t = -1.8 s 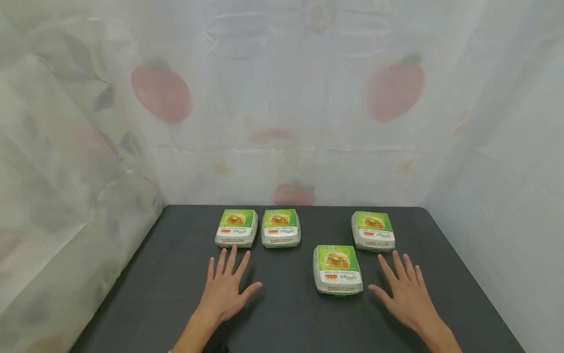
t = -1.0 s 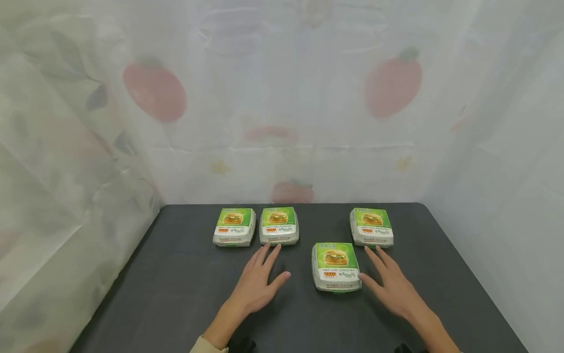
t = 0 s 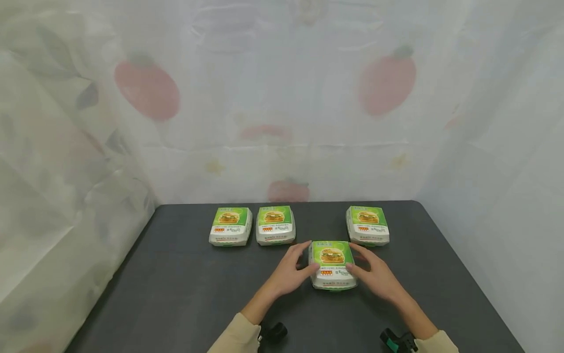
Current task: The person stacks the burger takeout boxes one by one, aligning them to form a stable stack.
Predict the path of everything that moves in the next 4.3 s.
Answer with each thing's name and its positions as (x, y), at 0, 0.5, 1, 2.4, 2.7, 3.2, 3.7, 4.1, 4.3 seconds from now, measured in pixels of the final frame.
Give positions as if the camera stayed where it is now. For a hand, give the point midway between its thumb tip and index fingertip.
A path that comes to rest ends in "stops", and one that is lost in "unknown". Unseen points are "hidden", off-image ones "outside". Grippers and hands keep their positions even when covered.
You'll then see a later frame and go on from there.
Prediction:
green and white burger box: (332, 265) (332, 265) (320, 267) (306, 276) stops
left hand: (309, 254) (314, 256) (301, 257) (286, 266) stops
right hand: (342, 255) (339, 257) (326, 258) (326, 254) (346, 237) (369, 220) (371, 223) stops

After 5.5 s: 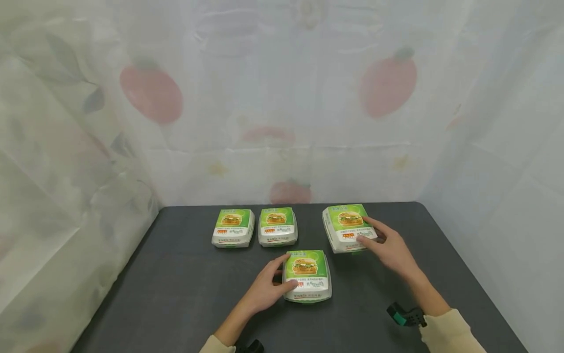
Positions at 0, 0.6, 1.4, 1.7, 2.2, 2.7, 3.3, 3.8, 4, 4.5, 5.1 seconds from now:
green and white burger box: (349, 228) (333, 244) (330, 247) (329, 247) (322, 248) (308, 253) (306, 260) stops
left hand: (288, 268) (288, 267) (297, 254) (307, 253) (299, 251) (284, 253) (281, 261) (282, 261) (283, 261) (279, 261) (246, 237)
right hand: (356, 228) (340, 244) (336, 247) (335, 247) (331, 249) (321, 257) (318, 261) stops

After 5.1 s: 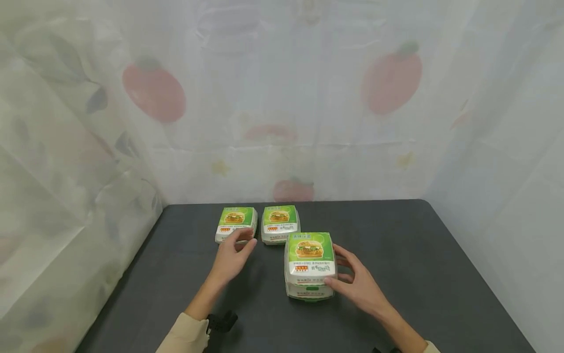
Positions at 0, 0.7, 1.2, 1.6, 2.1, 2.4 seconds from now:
green and white burger box: (236, 225) (236, 225) (238, 226) (236, 226) (236, 219) (239, 212)
left hand: (249, 236) (222, 221) (224, 224) (223, 223) (220, 217) (223, 212)

